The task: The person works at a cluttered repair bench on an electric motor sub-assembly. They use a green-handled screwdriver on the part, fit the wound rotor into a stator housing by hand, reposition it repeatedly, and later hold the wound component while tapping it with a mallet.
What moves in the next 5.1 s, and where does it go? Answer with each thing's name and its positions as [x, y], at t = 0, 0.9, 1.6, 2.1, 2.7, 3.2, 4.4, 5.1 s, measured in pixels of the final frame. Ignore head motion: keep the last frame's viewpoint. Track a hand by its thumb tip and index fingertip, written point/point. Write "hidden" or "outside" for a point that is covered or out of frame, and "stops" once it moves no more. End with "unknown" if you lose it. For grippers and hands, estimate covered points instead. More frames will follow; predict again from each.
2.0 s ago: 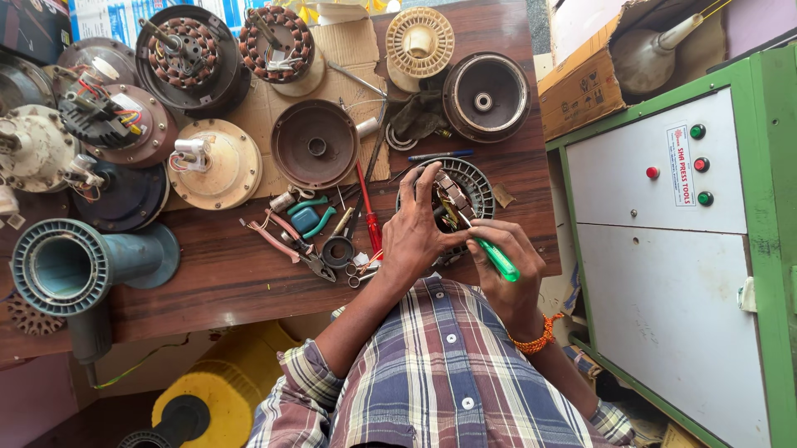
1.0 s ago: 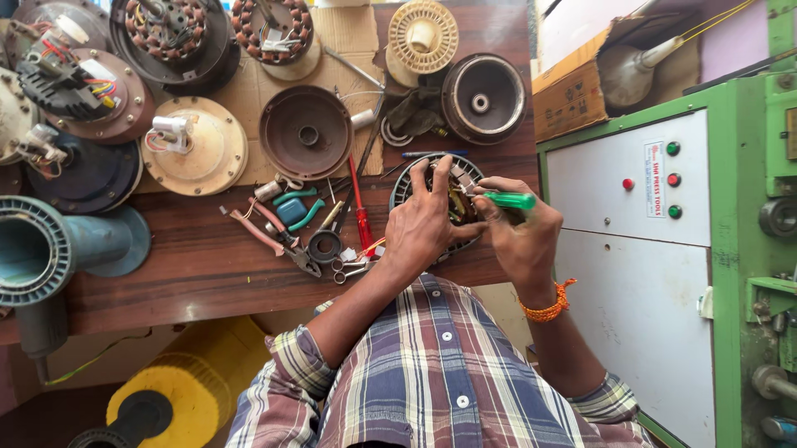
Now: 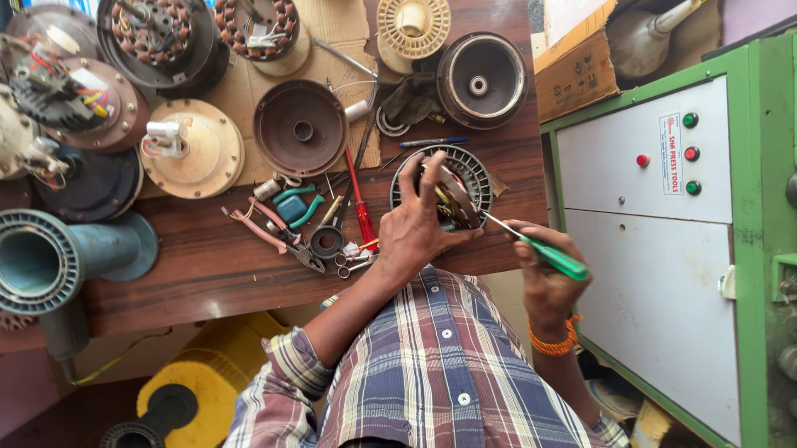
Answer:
green-handled screwdriver: [543, 251] [486, 253] [556, 239] [516, 255] [495, 267] [518, 252] [515, 248] [483, 251]
copper-wound motor core: [453, 197] [455, 194] [453, 198] [444, 196] [453, 200] [458, 204] [458, 193] [431, 196]
left hand: [476, 237]/[436, 154] [473, 236]/[438, 155] [473, 246]/[453, 153] [469, 233]/[429, 147] [472, 241]/[437, 160] [482, 244]/[446, 160] [481, 236]/[444, 154] [452, 240]/[421, 158]
right hand: [519, 239]/[529, 226] [467, 233]/[471, 222] [532, 226]/[540, 213] [491, 249]/[497, 235] [470, 250]/[480, 239] [494, 242]/[498, 233] [491, 237]/[499, 225] [464, 236]/[472, 225]

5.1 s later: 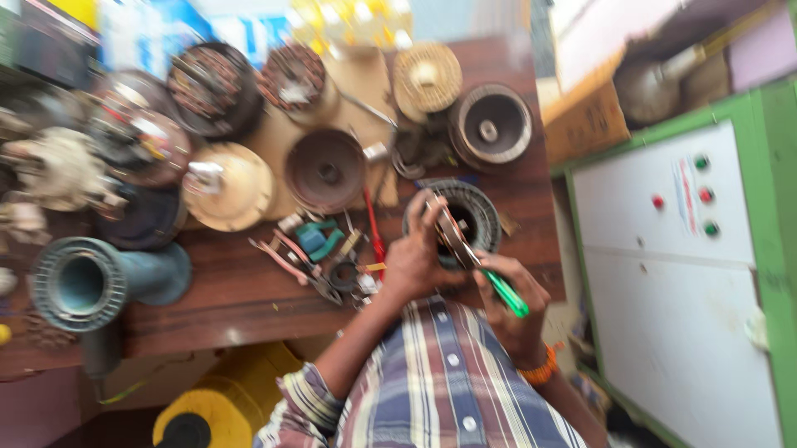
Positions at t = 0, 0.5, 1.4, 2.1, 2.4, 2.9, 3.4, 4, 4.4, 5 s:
green-handled screwdriver: [498, 286] [503, 314] [549, 301] [562, 286] [577, 255] [540, 249] [477, 197] stops
copper-wound motor core: [448, 233] [452, 223] [452, 218] [443, 222] [437, 236] [424, 237] [426, 228] [446, 221] [447, 230] [463, 228]
small brown sandpaper piece: [508, 225] [508, 225] [508, 225] [508, 225] [508, 225] [508, 225] [524, 237] [543, 251] [548, 255] [479, 236]
left hand: [468, 276]/[439, 198] [472, 262]/[441, 186] [475, 253]/[430, 176] [453, 255]/[432, 182] [438, 261]/[420, 200] [399, 246]/[401, 201] [447, 275]/[423, 215] [474, 260]/[432, 180] [471, 272]/[430, 188] [482, 267]/[446, 188]
right hand: [479, 272]/[487, 261] [467, 260]/[471, 244] [514, 242]/[509, 234] [520, 241]/[514, 234] [541, 233]/[559, 217] [503, 234]/[504, 227] [495, 205]/[494, 179] [536, 231]/[533, 221] [534, 237]/[537, 230] [472, 229]/[486, 226]

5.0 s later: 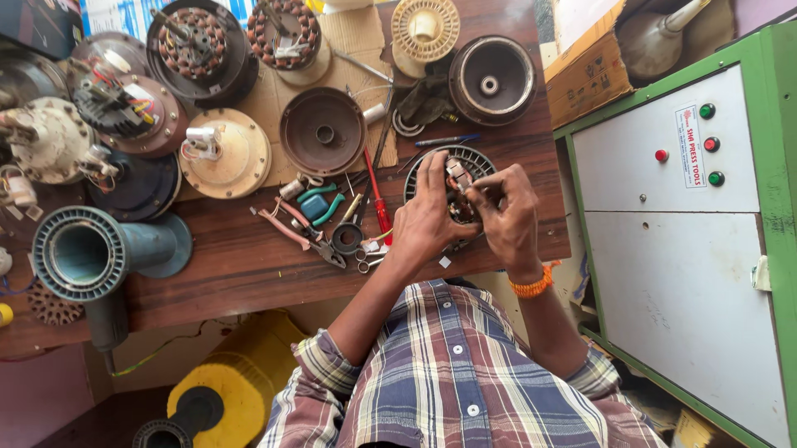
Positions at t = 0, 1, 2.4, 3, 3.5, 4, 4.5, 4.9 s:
copper-wound motor core: [458, 189] [465, 199] [433, 183] [415, 199] [413, 193] [438, 189] [452, 189] [459, 187]
small brown sandpaper piece: [474, 188] [493, 207] hidden [510, 239] [512, 242] [506, 210] [478, 209] [479, 207]
left hand: [478, 228]/[439, 149] [468, 240]/[449, 157] [433, 232]/[422, 132] [418, 245]/[405, 149] [427, 237]/[398, 142] [460, 228]/[417, 147] [459, 220]/[433, 146] [466, 227]/[436, 144]
right hand: [468, 189]/[481, 185] [477, 189]/[489, 189] [446, 217]/[457, 221] [500, 239]/[508, 212] [502, 234]/[504, 214] [495, 218]/[499, 206] [464, 188]/[481, 187] [470, 182]/[481, 181]

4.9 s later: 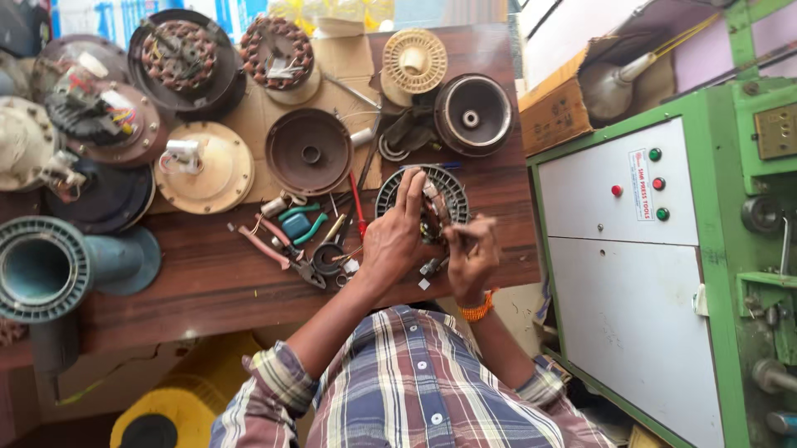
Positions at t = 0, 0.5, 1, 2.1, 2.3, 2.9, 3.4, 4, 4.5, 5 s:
copper-wound motor core: [435, 209] [435, 213] [430, 208] [431, 198] [438, 200] [436, 210] [445, 202] [448, 203] [441, 195] [446, 193]
small brown sandpaper piece: [460, 231] [446, 185] [460, 230] [455, 203] [465, 205] [447, 186] [473, 230] [463, 195] [469, 209] [461, 167]
left hand: [440, 248]/[415, 167] [443, 247]/[420, 166] [435, 244]/[413, 166] [436, 240]/[419, 154] [440, 240]/[430, 160] [445, 249]/[430, 165] [451, 244]/[434, 161] [454, 242]/[436, 160] [455, 233]/[428, 157] [448, 231]/[433, 151]
right hand: [447, 206]/[458, 205] [428, 204]/[438, 204] [446, 210]/[455, 213] [445, 198]/[454, 204] [449, 196]/[460, 199] [436, 205]/[446, 200] [456, 203]/[467, 205] [450, 194]/[460, 198] [455, 190]/[464, 192] [448, 174]/[458, 173]

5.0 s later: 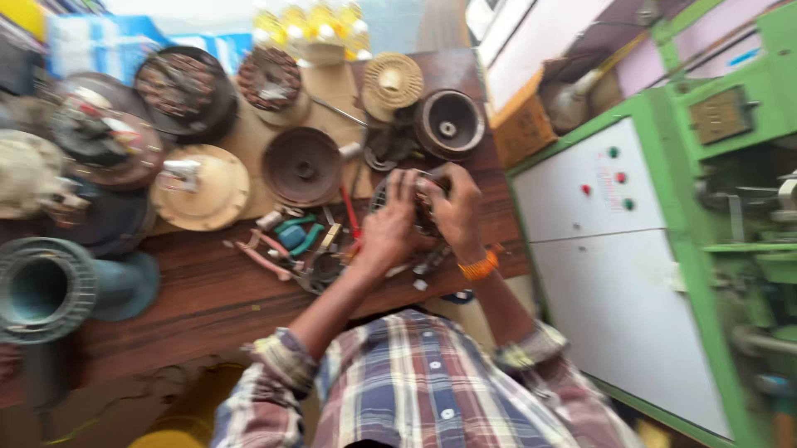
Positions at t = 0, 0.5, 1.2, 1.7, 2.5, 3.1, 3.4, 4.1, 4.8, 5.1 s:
copper-wound motor core: [426, 209] [421, 210] [421, 209] [422, 212] [427, 214] [429, 217] [417, 225] [415, 232] [409, 228] [409, 227]
small brown sandpaper piece: [437, 183] [451, 228] [444, 228] [435, 200] [432, 189] [453, 226] [429, 201] [427, 204] [433, 216] [436, 233]
left hand: [431, 245]/[410, 171] [432, 243]/[407, 172] [432, 246]/[407, 172] [431, 249]/[408, 172] [434, 253]/[412, 176] [431, 249]/[427, 185] [431, 260]/[409, 187] [426, 274]/[406, 195] [419, 270]/[398, 193] [417, 269]/[400, 190]
right hand: [426, 190]/[435, 189] [435, 202]/[443, 204] [430, 207]/[439, 208] [423, 211]/[428, 208] [421, 202]/[426, 200] [437, 213]/[447, 213] [415, 208]/[426, 209] [416, 223]/[426, 223] [421, 221]/[428, 226] [423, 216]/[431, 216]

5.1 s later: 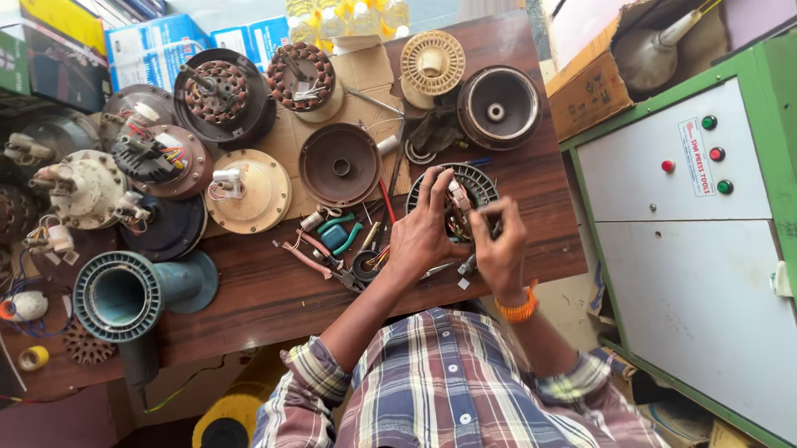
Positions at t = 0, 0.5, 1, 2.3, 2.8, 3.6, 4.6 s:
copper-wound motor core: [457, 209] [459, 202] [464, 203] [474, 206] [480, 214] [491, 209] [480, 211]
small brown sandpaper piece: [487, 217] [473, 174] [481, 189] [491, 200] [487, 184] [515, 226] [501, 196]
left hand: [467, 252]/[447, 170] [467, 247]/[448, 165] [472, 246]/[457, 163] [482, 247]/[465, 158] [483, 258]/[476, 169] [495, 255]/[484, 169] [484, 254]/[476, 171]
right hand: [472, 198]/[481, 198] [467, 190]/[477, 192] [467, 190]/[478, 193] [476, 196]/[484, 194] [476, 202]/[483, 196] [497, 209]/[505, 211] [486, 203]/[495, 205]

